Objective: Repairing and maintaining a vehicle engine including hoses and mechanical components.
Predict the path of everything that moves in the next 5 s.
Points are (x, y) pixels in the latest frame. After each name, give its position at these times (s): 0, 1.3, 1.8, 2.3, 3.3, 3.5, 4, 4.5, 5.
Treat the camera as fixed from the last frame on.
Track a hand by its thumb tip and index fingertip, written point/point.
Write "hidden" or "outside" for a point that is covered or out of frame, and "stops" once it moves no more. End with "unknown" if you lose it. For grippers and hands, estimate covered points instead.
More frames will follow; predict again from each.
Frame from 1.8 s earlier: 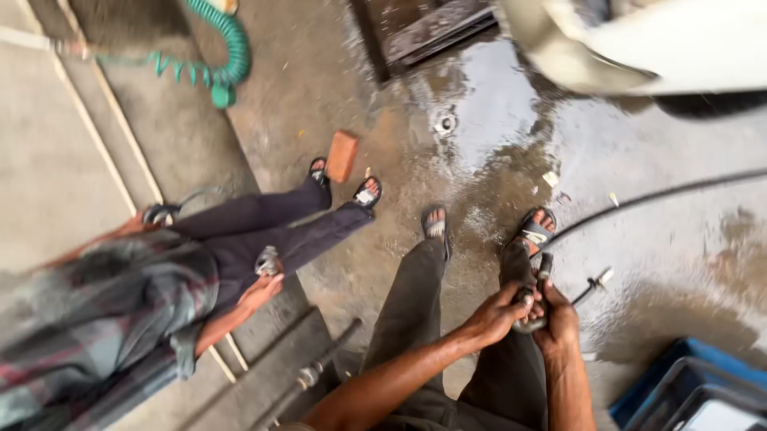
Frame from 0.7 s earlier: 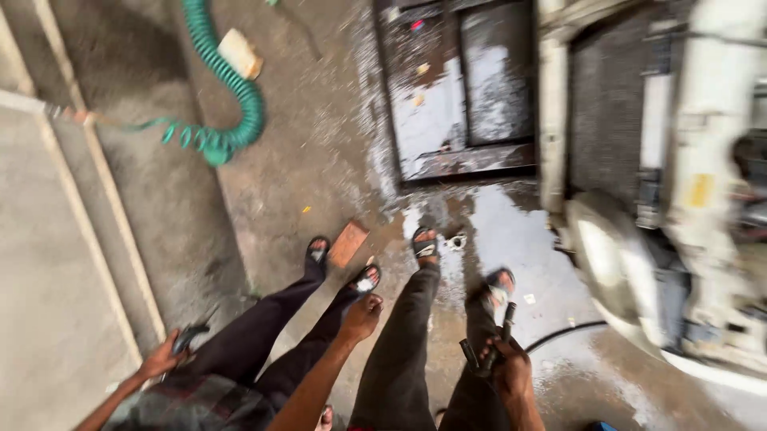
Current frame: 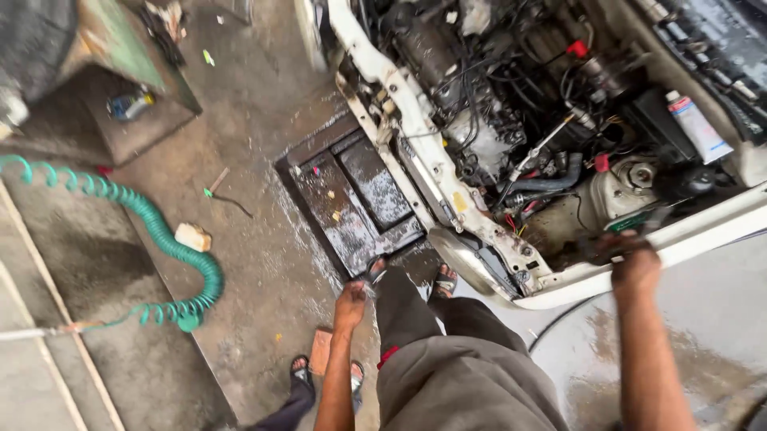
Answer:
green coiled air hose: (180, 251) (180, 251) (180, 251) (180, 251) (180, 251) (180, 251) outside outside outside
left hand: (362, 291)/(361, 286) (338, 317)/(339, 315) (342, 320)/(343, 317) (329, 322)/(329, 319) (208, 302)/(212, 299) (185, 306)/(187, 302) (127, 306)/(130, 303) (34, 283)/(31, 289) (93, 234)/(106, 227)

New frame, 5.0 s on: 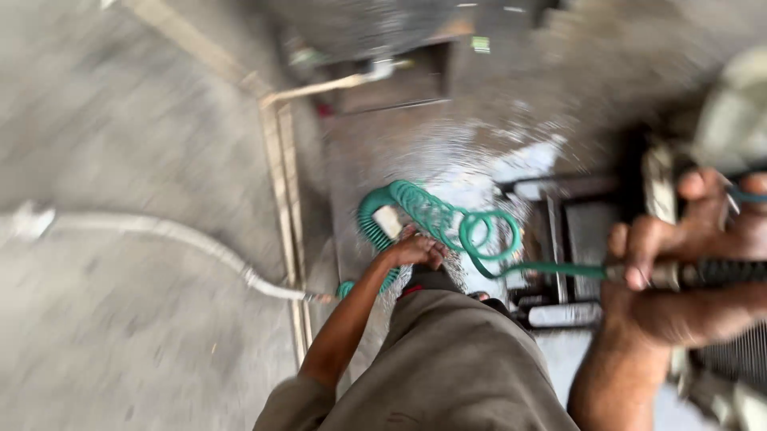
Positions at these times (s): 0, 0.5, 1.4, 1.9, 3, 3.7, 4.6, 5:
air blow gun with blue trigger: (725, 271) outside (603, 385) (622, 376) outside outside outside outside
green coiled air hose: (419, 206) (574, 362) (548, 303) (563, 287) (667, 333) outside (685, 312) (697, 304)
left hand: (437, 266)/(444, 260) (523, 301)/(521, 300) (619, 340)/(638, 339) (632, 335)/(650, 331) (757, 399)/outside outside outside outside
right hand: outside/(732, 210) outside (605, 371)/(592, 388) (626, 366)/(606, 381) outside outside outside outside

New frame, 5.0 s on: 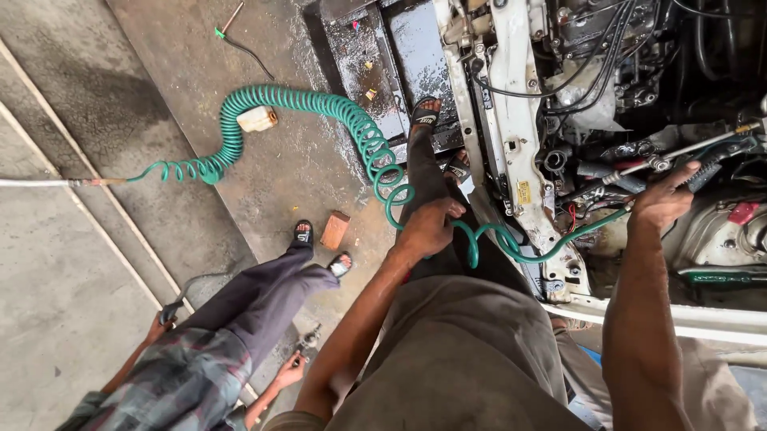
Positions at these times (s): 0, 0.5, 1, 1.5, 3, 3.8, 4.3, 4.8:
air blow gun with blue trigger: (707, 165) (710, 165) (704, 174) (686, 228) (633, 277) stops
green coiled air hose: (339, 110) (331, 127) (342, 118) (386, 99) (475, 106) (476, 102) (466, 100) (457, 100)
bunch of rubber hoses and red pliers: (614, 175) (614, 175) (614, 175) (614, 175) (637, 195) (656, 199) (636, 225) (631, 208)
left hand: (445, 223)/(460, 210) (444, 226)/(457, 213) (446, 215)/(457, 205) (561, 161)/(589, 145) (616, 180)/(642, 157) (658, 184)/(684, 169) (648, 223)/(654, 182) (659, 223)/(655, 160)
right hand: (695, 160)/(674, 189) (672, 200)/(707, 166) (706, 173)/(670, 186) (700, 242)/(645, 239) (634, 290)/(588, 267) (635, 286)/(592, 263) (636, 285)/(593, 264) (632, 287)/(592, 271)

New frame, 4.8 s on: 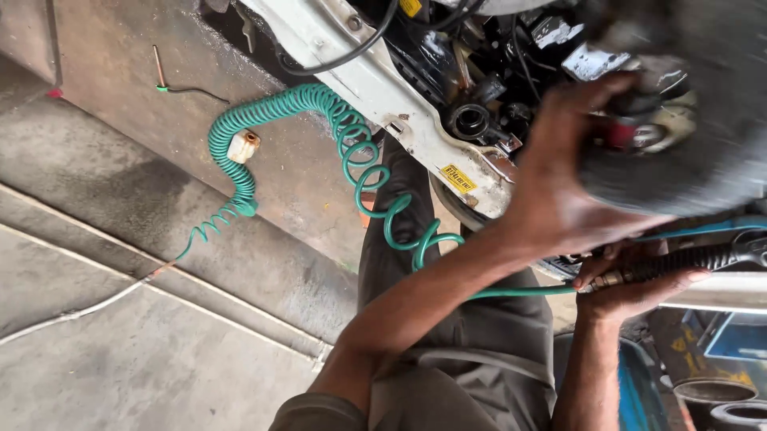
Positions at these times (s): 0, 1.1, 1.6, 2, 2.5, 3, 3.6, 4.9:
air blow gun with blue trigger: (701, 256) hidden hidden hidden hidden (724, 163) (715, 240) outside
green coiled air hose: (312, 96) hidden hidden hidden (471, 111) (306, 110) (315, 98) (252, 174)
bunch of rubber hoses and red pliers: (671, 132) (276, 219) (339, 212) (352, 181) (338, 175) (326, 169) stops
left hand: (683, 220)/(625, 98) (289, 237)/(290, 219) (341, 208)/(346, 208) (362, 183)/(349, 192) (389, 197)/(381, 197) (349, 147)/(339, 139) outside (431, 260)/(428, 251)

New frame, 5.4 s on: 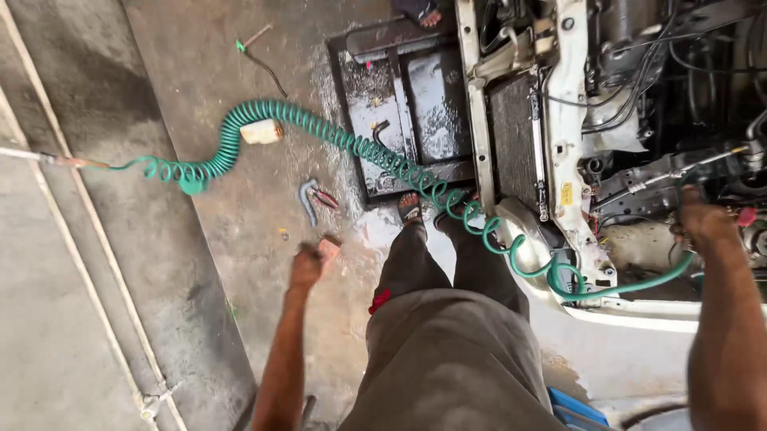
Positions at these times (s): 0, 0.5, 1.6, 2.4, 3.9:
air blow gun with blue trigger: (693, 192) (667, 205) (677, 218) (644, 236) (608, 185)
green coiled air hose: (342, 139) (334, 140) (345, 141) (342, 144) (347, 156)
left hand: (333, 255)/(331, 254) (314, 264)/(313, 263) (317, 241)/(316, 240) (327, 247)/(324, 247) (328, 229)/(327, 225)
right hand: (688, 187)/(681, 224) (661, 207)/(661, 207) (644, 216)/(652, 214) (650, 220)/(625, 243) (606, 187)/(581, 222)

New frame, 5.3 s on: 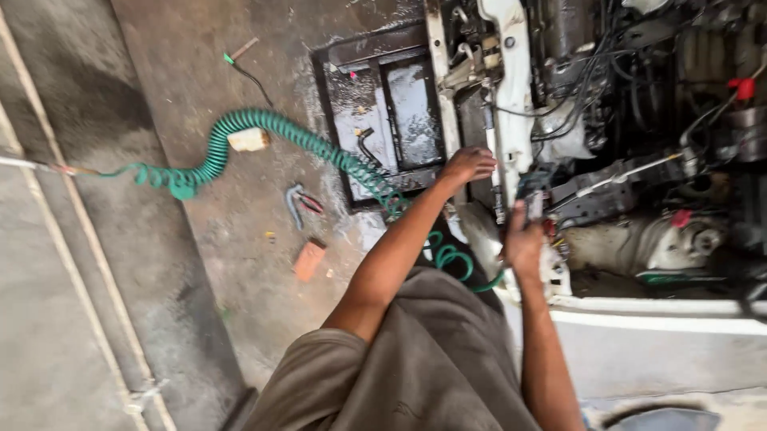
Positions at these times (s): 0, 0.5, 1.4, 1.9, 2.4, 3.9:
air blow gun with blue trigger: (530, 198) (584, 180) (585, 170) (602, 144) (591, 113) (582, 99)
green coiled air hose: (318, 146) (354, 132) (397, 120) (400, 119) (382, 124) (362, 121)
left hand: (484, 153)/(489, 155) (539, 141)/(535, 145) (562, 112)/(545, 129) (560, 124)/(560, 126) (563, 132)/(562, 132) (560, 125)/(561, 130)
right hand: (520, 200)/(511, 230) (581, 178)/(559, 210) (589, 173)/(565, 201) (593, 146)/(570, 179) (592, 118)/(576, 156) (579, 102)/(565, 142)

